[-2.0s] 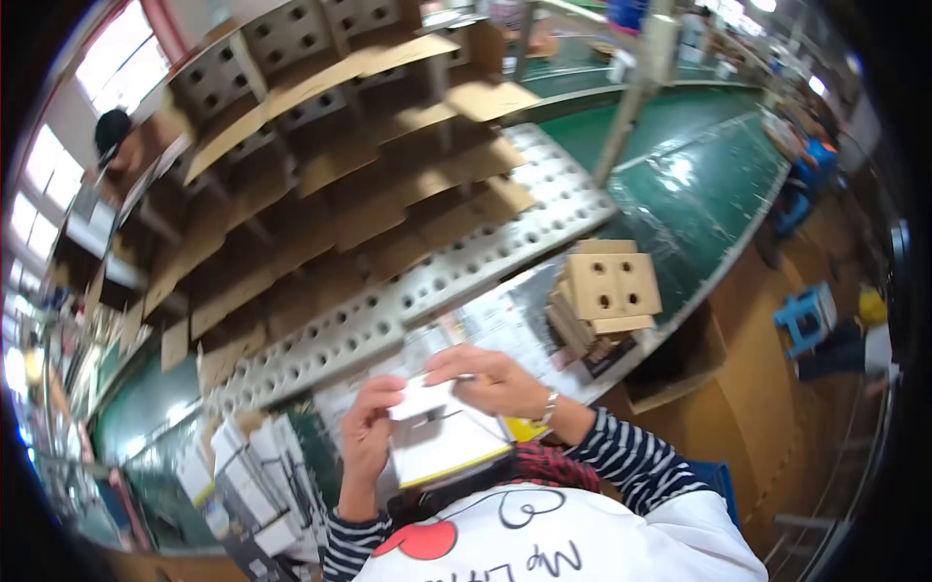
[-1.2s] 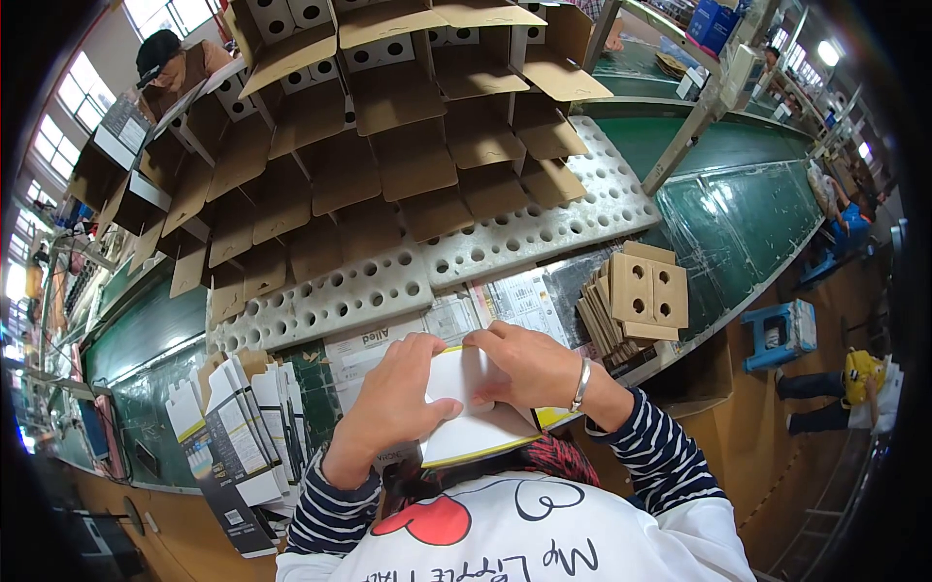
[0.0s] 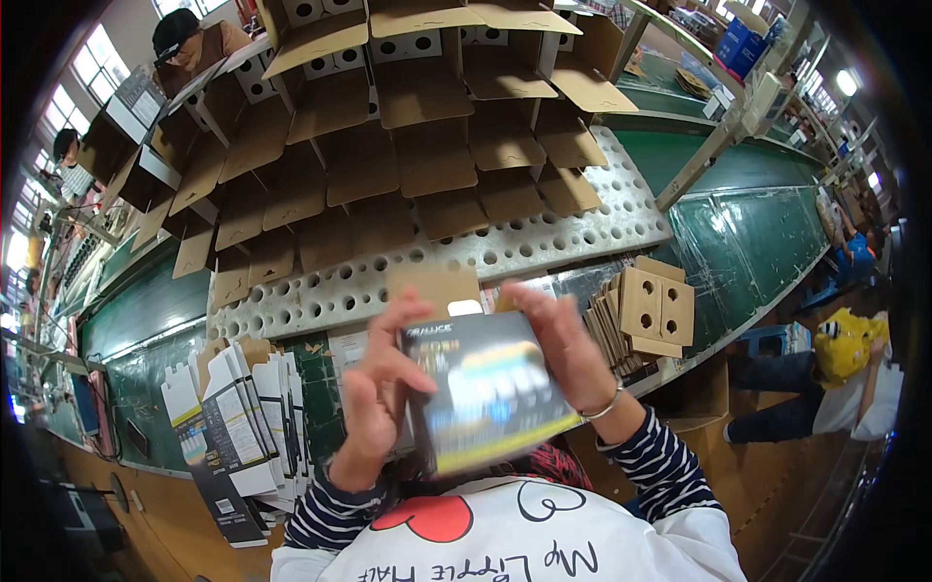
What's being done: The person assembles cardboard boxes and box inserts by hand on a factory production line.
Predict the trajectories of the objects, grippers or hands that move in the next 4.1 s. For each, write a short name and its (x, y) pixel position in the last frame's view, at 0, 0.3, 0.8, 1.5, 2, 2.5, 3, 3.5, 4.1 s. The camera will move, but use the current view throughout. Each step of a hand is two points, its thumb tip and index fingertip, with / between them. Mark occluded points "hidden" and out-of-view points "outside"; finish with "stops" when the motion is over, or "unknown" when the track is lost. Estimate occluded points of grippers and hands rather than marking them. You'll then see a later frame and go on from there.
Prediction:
black printed cardboard box: (481, 386) (411, 312) (454, 341) (427, 372) (397, 336) (136, 47) (170, 81) stops
black printed cardboard box: (221, 444) (221, 444) (221, 444) (221, 444) (221, 444) (221, 444) (216, 405) (208, 378) (463, 311)
left hand: (363, 384)/(438, 366) (412, 345)/(370, 293) (442, 398)/(447, 387) (439, 390)/(445, 354) (367, 427)/(359, 381) (195, 439)/(167, 427) (210, 438)/(195, 429) (241, 66)/(226, 126) (294, 395)/(272, 371)
right hand: (561, 308)/(507, 302) (476, 391)/(471, 321) (517, 341)/(524, 313) (460, 353)/(476, 350) (485, 269)/(508, 288) (182, 88)/(186, 78) (178, 131)/(184, 130) (198, 279)/(205, 263) (444, 298)/(454, 256)

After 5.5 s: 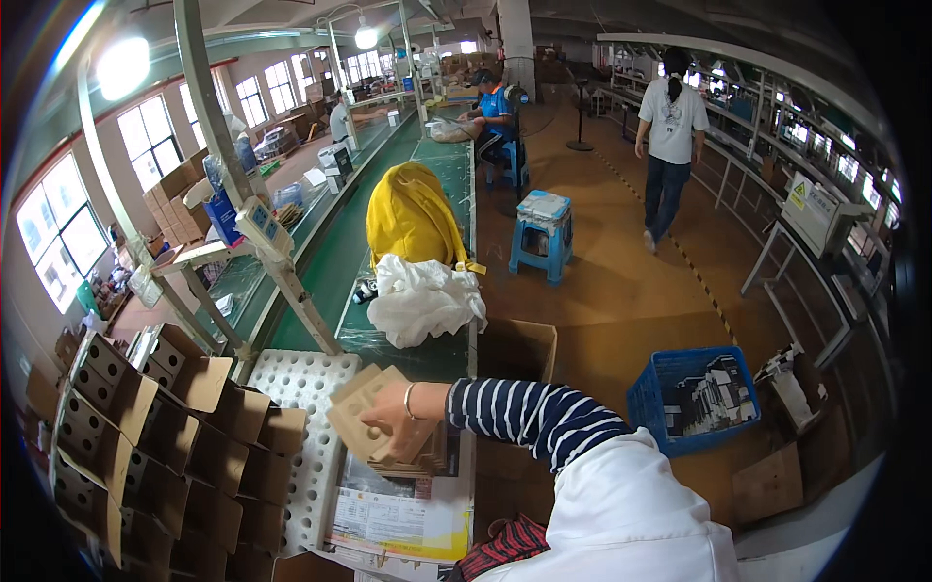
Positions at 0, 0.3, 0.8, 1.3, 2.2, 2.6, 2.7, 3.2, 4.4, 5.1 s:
black printed cardboard box: (313, 570) hidden hidden hidden outside outside outside outside outside outside
brown four-hole cardboard insert: (379, 413) (312, 505) (310, 553) (277, 494) outside outside outside outside hidden hidden
left hand: outside/(338, 577) outside/(349, 566) (417, 580)/(355, 547) (441, 562)/(376, 509) outside outside outside outside outside outside
right hand: (402, 452)/(371, 422) (304, 508)/(253, 470) outside/(269, 550) (344, 553)/(265, 501) outside outside outside outside outside outside/(337, 580)

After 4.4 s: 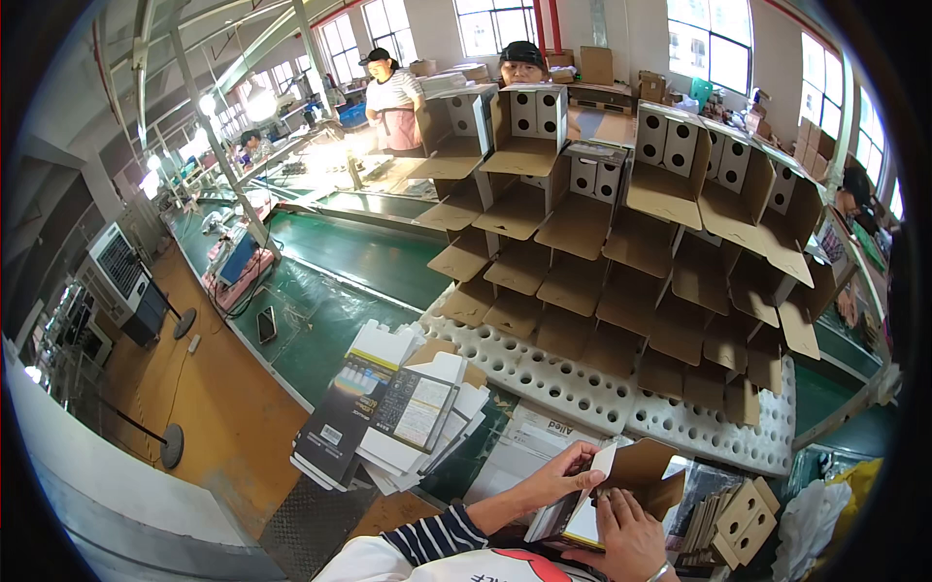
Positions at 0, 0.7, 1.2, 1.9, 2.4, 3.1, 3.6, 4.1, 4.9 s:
black printed cardboard box: (612, 495) (600, 505) (609, 501) (601, 508) (623, 506) (596, 483) (576, 489) (572, 491) (455, 91)
left hand: (597, 476)/(600, 451) (594, 478)/(601, 459) (576, 496)/(592, 475) (573, 500)/(592, 463) (559, 445)/(605, 451) (550, 460)/(557, 455) (543, 463)/(560, 455) (552, 465)/(560, 452) (393, 159)/(391, 155)
right hand: (573, 552)/(607, 495) (639, 498)/(633, 469) (617, 508)/(617, 472) (597, 511)/(617, 483) (675, 475)/(639, 464) (609, 506)/(617, 487) (523, 495)/(523, 483) (511, 498)/(514, 477) (617, 505)/(618, 495)

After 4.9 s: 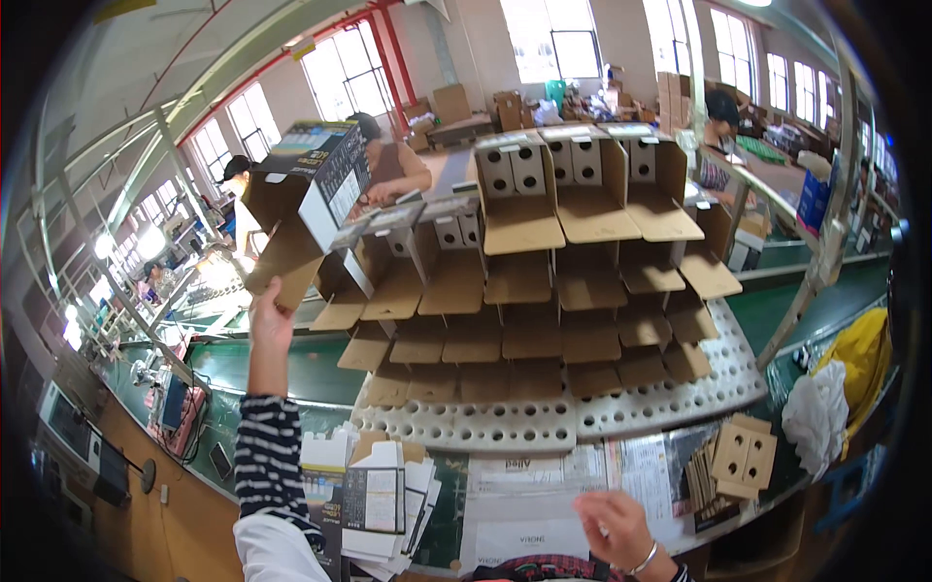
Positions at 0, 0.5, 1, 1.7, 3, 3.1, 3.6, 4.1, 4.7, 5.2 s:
black printed cardboard box: (306, 196) (327, 236) (329, 220) stops
black printed cardboard box: (349, 495) (349, 495) (338, 497) (402, 485) (658, 514) (664, 517) (668, 493) (628, 509) (598, 522) (597, 518)
brown four-hole cardboard insert: (744, 455) (744, 455) (744, 455) (744, 455) (738, 460) (738, 457) (743, 423) (632, 502) (586, 527) (582, 524)
left hand: (272, 280)/(270, 275) (309, 283)/(315, 288) (332, 490)/(297, 470) (303, 455)/(297, 437) outside/(558, 530) outside/(558, 527) (608, 576)/(584, 480) (588, 581)/(571, 484) outside/(545, 494) (545, 581)/(544, 488)
right hand: (590, 516)/(585, 509) (578, 537)/(573, 525) (567, 548)/(557, 541) (565, 543)/(560, 523) (731, 511)/(734, 454) (731, 510)/(736, 452) (738, 474)/(744, 413) (627, 541)/(615, 498) (573, 563)/(575, 517) (565, 548)/(576, 513)

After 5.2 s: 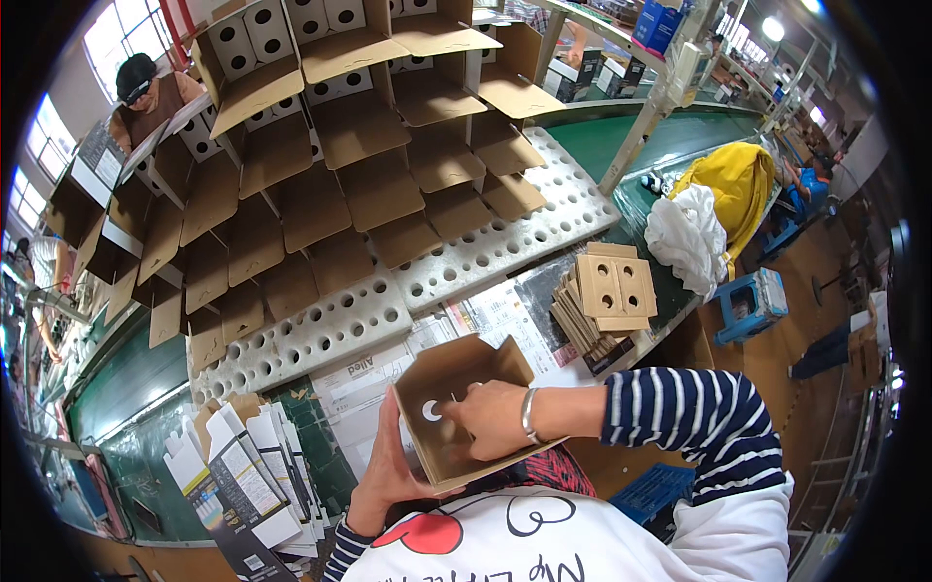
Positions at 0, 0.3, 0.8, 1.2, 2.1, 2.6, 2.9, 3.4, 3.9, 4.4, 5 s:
black printed cardboard box: (466, 412) (428, 385) (458, 398) (466, 400) (455, 415) (458, 422) (467, 426) (436, 408) (418, 396) (423, 400) (352, 384)
brown four-hole cardboard insert: (454, 419) (426, 406) (438, 397) (468, 388) hidden hidden hidden hidden (425, 411) (424, 396) (381, 400)
left hand: (455, 492)/(392, 390) (446, 477)/(370, 377) (399, 397)/(404, 379) (426, 398)/(408, 379) (443, 421)/(419, 375) (452, 418)/(420, 380) (407, 393)/(406, 373) (288, 484)/(286, 337) (388, 419)/(380, 373) (388, 406)/(390, 384) (268, 381)/(269, 380)
right hand: (452, 452)/(444, 405) (462, 471)/(447, 402) (468, 472)/(456, 403) (511, 350)/(487, 326) (471, 410)/(444, 367) (472, 414)/(450, 365) (481, 355)/(461, 339) (574, 398)/(513, 236) (457, 385)/(440, 345) (431, 429)/(414, 417) (421, 436)/(391, 423)

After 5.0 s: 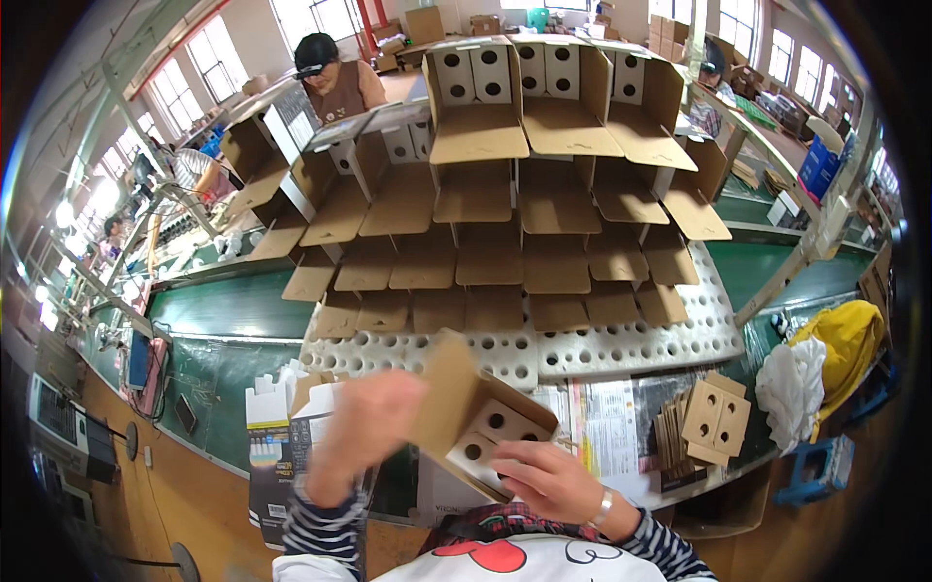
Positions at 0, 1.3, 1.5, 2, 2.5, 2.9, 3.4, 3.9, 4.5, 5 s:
black printed cardboard box: (484, 422) (322, 119) stops
black printed cardboard box: (284, 451) (284, 451) (284, 451) (306, 462) (492, 459) (564, 496) (511, 487) (547, 476) (545, 477) (527, 467)
brown four-hole cardboard insert: (498, 444) (326, 106) (326, 106) (326, 106) (326, 106) (326, 106) (326, 106) (326, 106) (326, 106) hidden
brown four-hole cardboard insert: (717, 418) (717, 418) (717, 418) (717, 418) (717, 418) (717, 418) (717, 418) (719, 417) (652, 419) (577, 454)
left hand: (417, 391)/(416, 390) (313, 191)/(312, 195) (285, 303)/(267, 286) (285, 445)/(244, 436) (424, 496)/(422, 474) (502, 521)/(489, 470) (489, 523)/(491, 445) (502, 539)/(491, 434) (529, 536)/(519, 420) (496, 537)/(512, 455)
right hand: (514, 485)/(499, 465) (559, 485)/(550, 478) (554, 488)/(545, 481) (537, 498)/(527, 493) (566, 438)/(576, 400) (612, 510)/(621, 441) (656, 479)/(667, 413) (695, 464)/(714, 406) (635, 494)/(650, 409) (552, 520)/(554, 459)

